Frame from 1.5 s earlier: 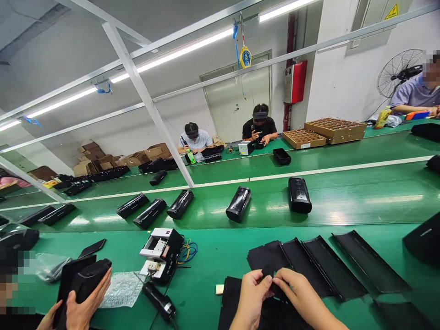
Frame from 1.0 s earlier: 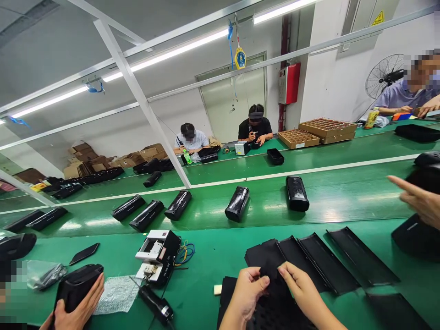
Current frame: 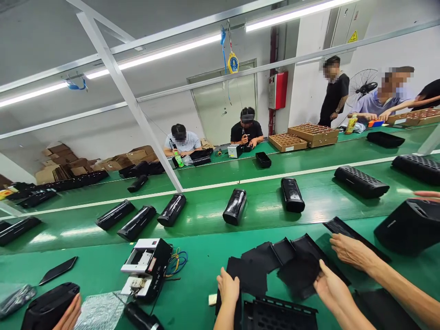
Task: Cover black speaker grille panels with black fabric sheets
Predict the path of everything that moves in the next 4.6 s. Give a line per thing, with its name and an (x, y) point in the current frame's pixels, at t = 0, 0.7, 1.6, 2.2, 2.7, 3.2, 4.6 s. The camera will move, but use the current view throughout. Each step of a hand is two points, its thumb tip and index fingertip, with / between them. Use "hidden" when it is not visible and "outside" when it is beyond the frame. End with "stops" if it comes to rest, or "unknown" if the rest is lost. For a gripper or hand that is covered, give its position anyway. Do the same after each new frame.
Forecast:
black fabric sheet: (300, 275) (274, 286) (284, 317) outside outside (273, 308) (282, 294)
black speaker grille panel: (280, 313) (280, 313) (280, 313) (280, 313) (288, 329) (279, 314) (289, 298)
left hand: (245, 276)/(240, 260) (246, 277)/(247, 263) (230, 289)/(233, 278) (266, 318)/(265, 329) (260, 325)/(259, 314) (252, 303)/(244, 290) (244, 283)/(237, 269)
right hand: (313, 261)/(312, 259) (301, 270)/(287, 265) (311, 286)/(291, 270) (306, 329)/outside outside unknown

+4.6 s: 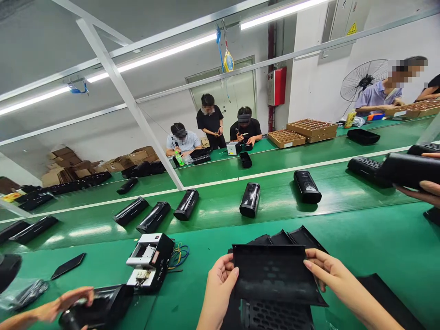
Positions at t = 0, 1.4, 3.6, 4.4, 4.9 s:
black fabric sheet: (274, 277) (333, 241) (334, 243) (334, 243) hidden
black speaker grille panel: (274, 274) (326, 234) (332, 241) stops
black fabric sheet: hidden (247, 258) (289, 251) (272, 278) (276, 276)
left hand: (238, 269)/(233, 257) (173, 249)/(176, 246) (229, 246)/(222, 240) (253, 268)/(247, 259) (240, 267)/(246, 256)
right hand: (305, 260)/(300, 256) (326, 241)/(335, 236) (302, 243)/(297, 242) (291, 262)/(280, 252) (299, 252)/(284, 240)

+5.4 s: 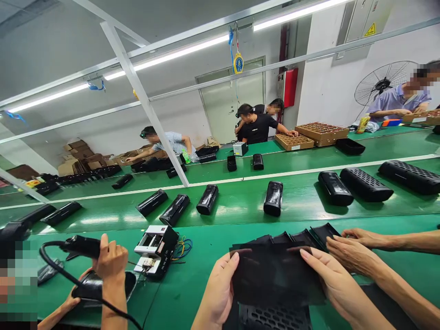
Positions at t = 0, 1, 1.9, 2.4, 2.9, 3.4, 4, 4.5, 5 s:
black fabric sheet: (276, 275) (276, 317) (278, 298) (279, 292) (278, 287) (278, 286) (336, 244) (338, 243) (340, 242)
black speaker grille panel: (275, 316) (277, 308) (279, 294) (279, 289) (278, 284) (278, 283) (336, 243) (338, 242) (340, 242)
black fabric sheet: hidden (251, 252) (251, 252) (251, 252) (251, 252) (251, 252) (251, 252) (250, 248) (256, 237)
left hand: (232, 254)/(241, 252) (250, 306)/(249, 293) (252, 279)/(250, 281) (251, 273)/(249, 278) (251, 269)/(248, 269) (225, 256)/(227, 256) (229, 253)/(225, 250) (238, 261)/(239, 255) (252, 243)/(250, 245)
right hand: (301, 254)/(288, 251) (301, 313)/(307, 316) (304, 287)/(305, 288) (305, 281)/(305, 281) (303, 280)/(306, 273) (304, 276)/(303, 272) (352, 254)/(360, 262) unknown

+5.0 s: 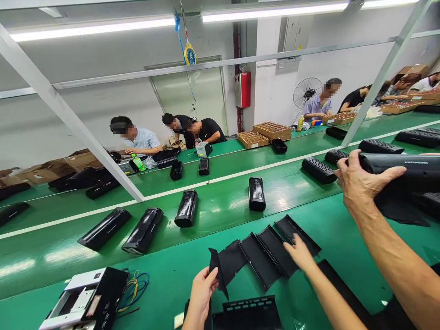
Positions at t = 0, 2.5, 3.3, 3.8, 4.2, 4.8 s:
black fabric sheet: (220, 270) (221, 282) (219, 288) (249, 291) outside outside
left hand: (219, 269)/(218, 268) (210, 289)/(200, 286) (212, 291)/(203, 282) (257, 320)/(248, 284) (233, 323)/(230, 293) outside/(225, 319)
right hand: (283, 227)/(284, 219) (398, 224)/(380, 228) (272, 238)/(274, 232) (259, 266)/(253, 244) (264, 289)/(245, 274) (276, 293)/(262, 271)

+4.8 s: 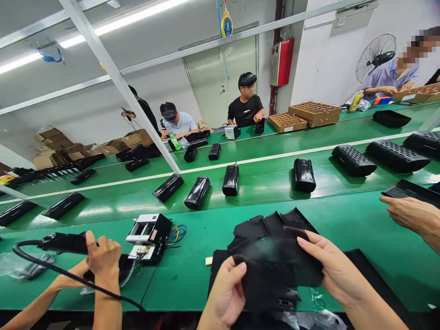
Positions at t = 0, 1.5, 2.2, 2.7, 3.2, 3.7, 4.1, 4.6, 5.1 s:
black fabric sheet: (275, 264) (267, 283) (268, 282) (269, 267) (270, 266) (272, 267) (280, 276) (279, 284) (278, 280)
black speaker grille panel: (275, 299) (268, 280) (268, 279) (269, 266) (270, 264) (272, 264) (280, 273) (279, 280) (278, 277)
left hand: (240, 259)/(248, 253) (256, 269)/(246, 284) (257, 266)/(253, 264) (247, 262)/(242, 251) (240, 250)/(239, 246) (234, 250)/(229, 232) (229, 259)/(221, 231) (231, 267)/(220, 234) (229, 259)/(224, 233)
right hand: (298, 241)/(285, 226) (283, 273)/(294, 282) (288, 272)/(291, 269) (286, 256)/(295, 264) (288, 246)/(299, 255) (297, 242)/(293, 244) (310, 245)/(304, 239) (313, 250)/(300, 238) (313, 244)/(302, 238)

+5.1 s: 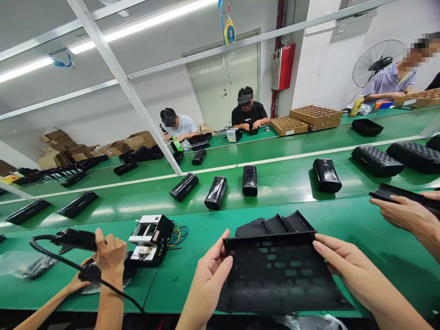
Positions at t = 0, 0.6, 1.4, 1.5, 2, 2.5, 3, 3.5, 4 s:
black fabric sheet: (280, 275) (319, 227) (325, 222) (325, 221) (328, 224) stops
black speaker grille panel: (280, 273) (319, 226) (325, 221) (325, 221) (328, 224) stops
black fabric sheet: hidden (246, 251) (250, 251) (251, 251) (251, 247) (263, 248) (312, 243) (272, 242) (272, 248)
left hand: (232, 257)/(227, 233) (229, 258)/(227, 252) (235, 247)/(236, 244) (236, 245)/(237, 241) (255, 247)/(248, 253) (244, 241)/(243, 245) (237, 247)/(232, 242) (261, 246)/(264, 242) (238, 245)/(244, 237)
right hand: (314, 244)/(303, 239) (337, 239)/(337, 244) unknown

